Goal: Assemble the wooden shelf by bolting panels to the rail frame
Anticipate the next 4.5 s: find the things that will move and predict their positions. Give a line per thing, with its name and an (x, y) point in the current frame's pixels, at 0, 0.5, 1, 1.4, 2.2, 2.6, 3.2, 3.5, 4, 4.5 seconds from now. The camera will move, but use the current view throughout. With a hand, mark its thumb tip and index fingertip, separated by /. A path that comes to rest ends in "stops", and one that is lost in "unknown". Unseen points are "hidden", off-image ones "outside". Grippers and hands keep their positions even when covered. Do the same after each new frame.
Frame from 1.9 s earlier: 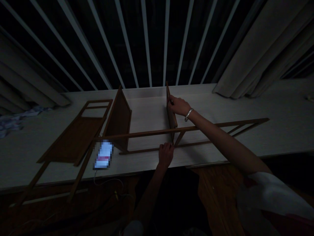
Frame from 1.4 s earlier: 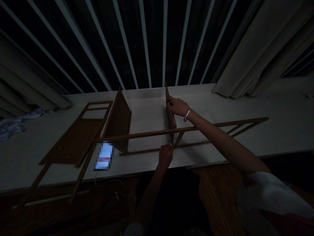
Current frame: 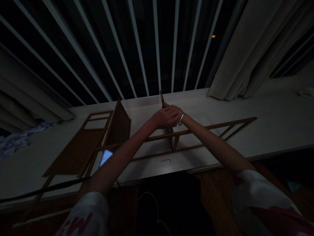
metal hex key: (167, 160) (167, 160) (167, 160) (167, 160) (164, 162) (183, 157) (177, 159) (173, 158) (170, 157) (171, 156)
left hand: (176, 121)/(178, 118) (175, 121)/(175, 120) (175, 122)/(172, 122) (175, 122)/(172, 122) (175, 121)/(173, 122) stops
right hand: (164, 112)/(163, 110) (165, 110)/(165, 106) (189, 92)/(186, 90) (169, 163)/(166, 162) (169, 165)/(166, 162) (184, 158)/(182, 157) (178, 162)/(175, 159) (172, 163)/(170, 160) (170, 163)/(168, 158) (174, 162)/(171, 160)

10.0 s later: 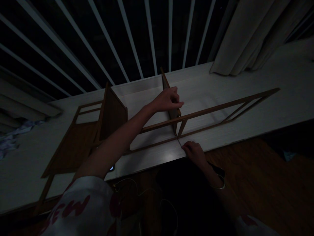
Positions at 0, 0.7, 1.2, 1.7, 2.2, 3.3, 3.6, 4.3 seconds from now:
left hand: (182, 104)/(177, 106) (183, 105)/(177, 106) (184, 105)/(177, 106) (184, 104)/(180, 103) (185, 105)/(178, 104) (189, 106)/(178, 106) stops
right hand: (184, 147)/(184, 148) (184, 147)/(184, 147) (181, 149)/(182, 149) (179, 149)/(179, 149) (178, 149)/(178, 149) (178, 150)/(178, 150) (179, 151)/(179, 151) (185, 149)/(182, 148)

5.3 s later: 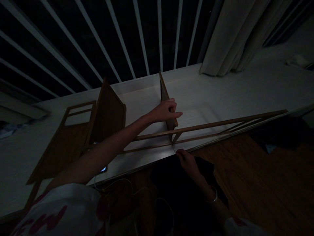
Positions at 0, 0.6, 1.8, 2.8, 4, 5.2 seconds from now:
long wooden rail frame: (177, 136) (178, 146) stops
metal hex key: (174, 149) (175, 158) stops
left hand: (181, 114)/(173, 114) (185, 122)/(175, 121) stops
right hand: (179, 155)/(176, 154) (179, 161)/(176, 160) (176, 163)/(174, 159) (178, 164)/(177, 164) (176, 163)/(174, 162) (176, 165)/(173, 164)

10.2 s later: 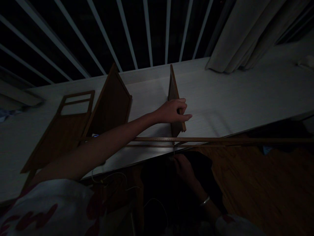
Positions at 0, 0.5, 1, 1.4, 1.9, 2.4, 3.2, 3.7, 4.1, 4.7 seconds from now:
right hand: (176, 161)/(173, 160) (176, 161)/(173, 160) (177, 161)/(174, 157) (177, 161)/(172, 159) (177, 162)/(171, 159) (179, 163)/(171, 157) stops

